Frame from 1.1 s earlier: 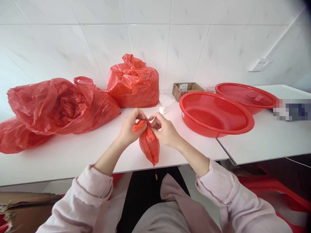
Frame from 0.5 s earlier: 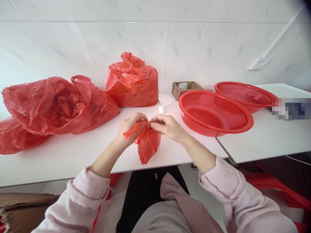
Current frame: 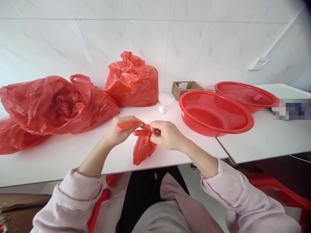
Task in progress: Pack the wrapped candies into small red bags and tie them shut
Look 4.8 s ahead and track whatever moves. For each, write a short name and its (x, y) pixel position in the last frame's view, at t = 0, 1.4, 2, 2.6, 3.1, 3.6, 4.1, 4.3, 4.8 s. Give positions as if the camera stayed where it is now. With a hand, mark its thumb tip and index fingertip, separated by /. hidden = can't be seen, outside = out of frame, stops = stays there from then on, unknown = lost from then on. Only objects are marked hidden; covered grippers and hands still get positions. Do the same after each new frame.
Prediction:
left hand: (139, 124)/(142, 126) (150, 136)/(145, 127) (150, 136)/(146, 131) (150, 136)/(145, 132) (144, 134)/(141, 134) (139, 124)/(140, 126) (145, 130)/(144, 134) (146, 130)/(146, 132) (149, 134)/(149, 134)
right hand: (154, 137)/(157, 136) (147, 143)/(148, 135) (147, 142)/(146, 134) (146, 142)/(146, 134) (152, 137)/(152, 140) (155, 135)/(155, 139) (145, 137)/(148, 136) (149, 133)/(149, 133) (153, 133)/(152, 131)

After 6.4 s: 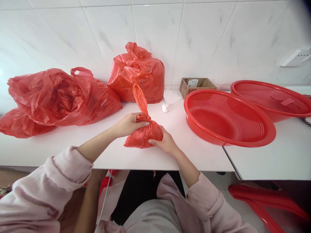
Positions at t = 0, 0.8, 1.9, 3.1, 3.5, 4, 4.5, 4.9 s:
small red plastic bag: hidden hidden hidden hidden (53, 72) (44, 55) (36, 64) outside
large red bag of plastic bags: (63, 98) (63, 98) (63, 98) (63, 98) (67, 96) (64, 97) (66, 106) (57, 104)
right hand: (149, 141)/(153, 126) (156, 137)/(154, 137) (157, 135)/(157, 137) (157, 135)/(157, 138) (157, 135)/(157, 138) (140, 122)/(139, 125) (79, 94)/(78, 78) (63, 90)/(58, 71)

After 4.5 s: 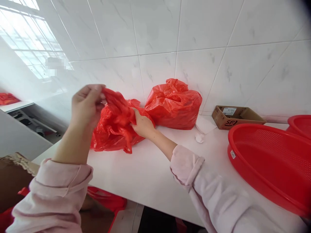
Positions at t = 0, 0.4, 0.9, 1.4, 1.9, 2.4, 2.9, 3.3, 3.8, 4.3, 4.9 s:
small red plastic bag: (116, 105) (87, 92) (119, 154) (183, 157) (211, 158) (220, 162) (212, 154) (214, 152) (203, 179) (206, 168) (203, 180)
large red bag of plastic bags: (117, 129) (111, 129) (119, 126) (127, 123) stops
left hand: (102, 89)/(106, 91) (59, 84)/(67, 86) (114, 136)/(112, 153) unknown
right hand: (131, 123)/(132, 109) (122, 121)/(123, 106) unknown

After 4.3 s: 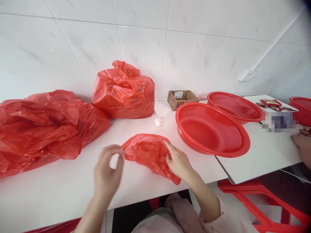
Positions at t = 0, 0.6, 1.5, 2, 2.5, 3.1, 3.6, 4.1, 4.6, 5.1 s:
small red plastic bag: (150, 154) (148, 166) (135, 161) (134, 150) stops
red plastic colander basket: (212, 129) (212, 129) (212, 129) (212, 129) (212, 129) (219, 129) (225, 129) (233, 109) stops
red plastic colander basket: (235, 107) (235, 107) (235, 107) (240, 106) (269, 88) (198, 137) (199, 136) (199, 135) (200, 135) (200, 129)
handful of wrapped candies: hidden hidden hidden hidden (185, 141) (185, 141) (185, 141) (185, 141) (185, 141) (204, 146)
left hand: (122, 155)/(125, 154) (135, 172)/(133, 179) (123, 161)/(122, 148) (127, 161)/(125, 148) (148, 158)/(148, 148) (139, 119)/(147, 123) unknown
right hand: (170, 156)/(163, 140) (165, 156)/(160, 148) (236, 124)/(239, 119) (241, 116)/(246, 118) (264, 112)/(275, 108) (253, 166)/(258, 150) (237, 152)/(231, 147) (232, 119)/(230, 114) (216, 132)/(211, 126) (200, 152)/(195, 145)

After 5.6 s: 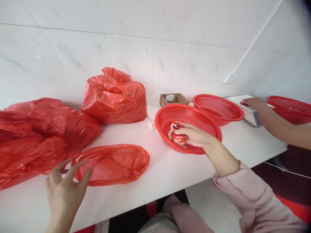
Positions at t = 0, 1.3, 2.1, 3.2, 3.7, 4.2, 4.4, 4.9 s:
small red plastic bag: (112, 164) (127, 166) (128, 166) (134, 169) (134, 169) (134, 169) (134, 169) (144, 166)
handful of wrapped candies: (178, 134) (134, 161) (129, 160) (140, 163) stops
handful of wrapped candies: (181, 147) (181, 147) (181, 147) (181, 147) (176, 139) (168, 154) (150, 162) (142, 151)
left hand: (92, 165)/(88, 163) (100, 175)/(100, 165) (100, 175)/(101, 168) unknown
right hand: (174, 133)/(173, 132) (137, 163)/(132, 158) (135, 159)/(136, 157) (193, 144)/(192, 140) (175, 142)/(175, 141) (162, 147)/(156, 145) (145, 162)/(137, 157) (155, 136)/(147, 135)

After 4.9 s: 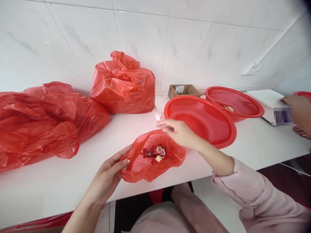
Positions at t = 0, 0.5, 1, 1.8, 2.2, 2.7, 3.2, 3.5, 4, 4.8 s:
small red plastic bag: (152, 156) (152, 156) (151, 156) (151, 145) stops
dark red wrapped candy: hidden (182, 129) (152, 145) hidden hidden hidden hidden hidden hidden hidden
left hand: (129, 158)/(132, 146) (129, 157)/(130, 143) (130, 154)/(129, 140) (129, 148)/(129, 133) (128, 147)/(127, 132) (128, 145)/(128, 131) (128, 146)/(128, 132) (126, 147)/(126, 133) (126, 144)/(126, 131) (126, 141)/(125, 128)
right hand: (165, 127)/(156, 126) (179, 131)/(179, 130) (162, 141)/(156, 132) (149, 151)/(148, 142) stops

